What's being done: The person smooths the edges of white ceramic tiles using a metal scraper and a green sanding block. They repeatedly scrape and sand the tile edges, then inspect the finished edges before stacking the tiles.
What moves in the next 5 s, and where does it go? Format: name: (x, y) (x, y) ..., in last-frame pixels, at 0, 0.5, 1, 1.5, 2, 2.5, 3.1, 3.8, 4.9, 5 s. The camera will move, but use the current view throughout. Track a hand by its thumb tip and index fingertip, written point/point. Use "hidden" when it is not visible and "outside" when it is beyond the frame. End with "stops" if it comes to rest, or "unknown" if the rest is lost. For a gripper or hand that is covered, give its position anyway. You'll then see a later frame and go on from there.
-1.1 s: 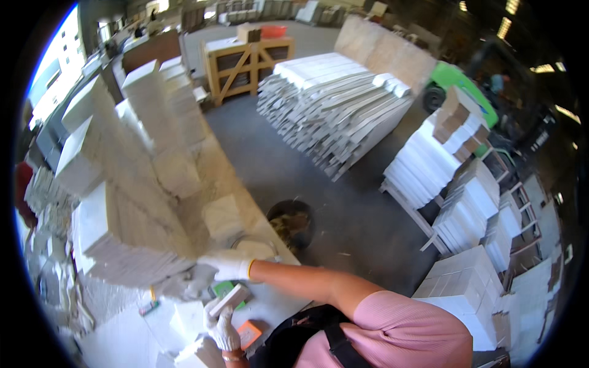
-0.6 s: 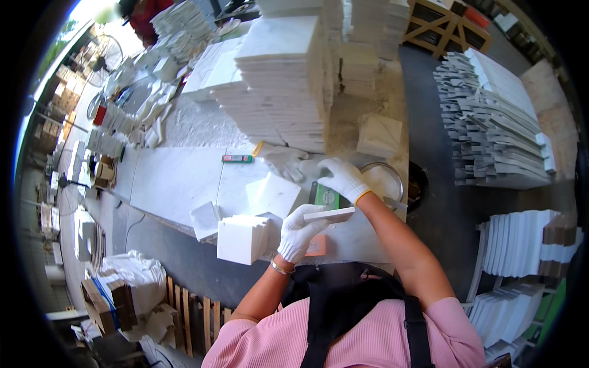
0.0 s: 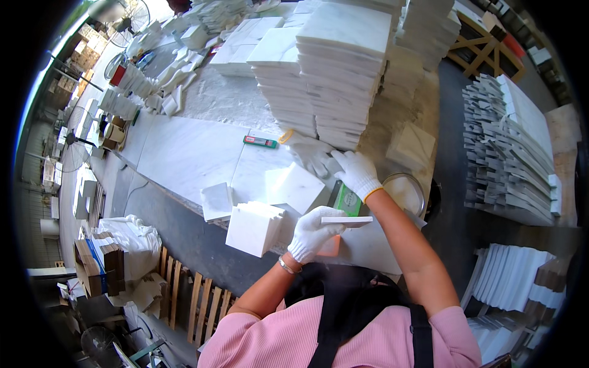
white square marble tile: (346, 221) (354, 212) (391, 211) (392, 213) (393, 213) (394, 213) (393, 213) (392, 212) (353, 218) (355, 218)
small translucent glue bottle: (335, 167) (378, 193) (437, 232) (436, 234) (437, 235) (438, 235) (440, 235) (442, 232) (355, 166) (355, 167)
left hand: (341, 229)/(342, 214) (350, 221)/(350, 207) (384, 218)/(386, 205) (384, 219)/(387, 206) (385, 220)/(388, 207) (386, 220)/(388, 207) (386, 220)/(388, 207) (385, 220)/(387, 206) (349, 209)/(350, 207) (350, 210)/(351, 207)
right hand: (337, 173)/(335, 156) (379, 180)/(382, 169) (429, 239)/(431, 224) (428, 241)/(431, 227) (427, 241)/(431, 228) (428, 241)/(431, 228) (432, 241)/(434, 228) (433, 240)/(437, 225) (356, 169)/(358, 164) (357, 172)/(357, 163)

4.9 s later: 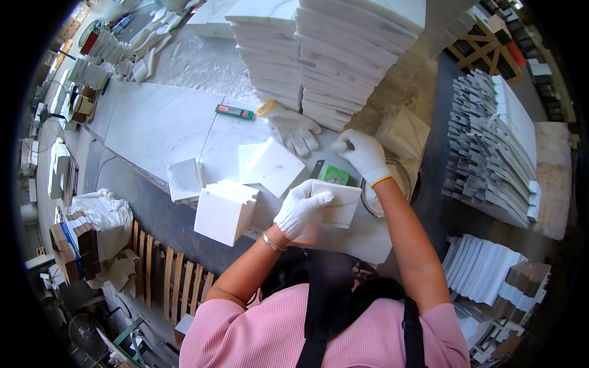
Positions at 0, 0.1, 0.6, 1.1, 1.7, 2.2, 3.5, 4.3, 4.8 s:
white square marble tile: (334, 203) (337, 205) (351, 208) (356, 203) (355, 202) stops
thin metal scraper blade: hidden hidden (398, 209) (395, 201) stops
left hand: (331, 195)/(332, 191) (333, 195)/(333, 191) (350, 198)/(348, 193) (356, 194)/(355, 190) (358, 193)/(352, 192) (361, 193)/(356, 190) (361, 192)/(354, 189) (361, 191)/(355, 190) (359, 188)/(354, 185)
right hand: (340, 149)/(342, 143) (341, 152)/(341, 143) (408, 199)/(411, 195) (402, 206)/(400, 198) (403, 200)/(398, 194) (405, 204)/(403, 196) (401, 203)/(397, 196) (397, 203)/(395, 197) (403, 206)/(399, 199)

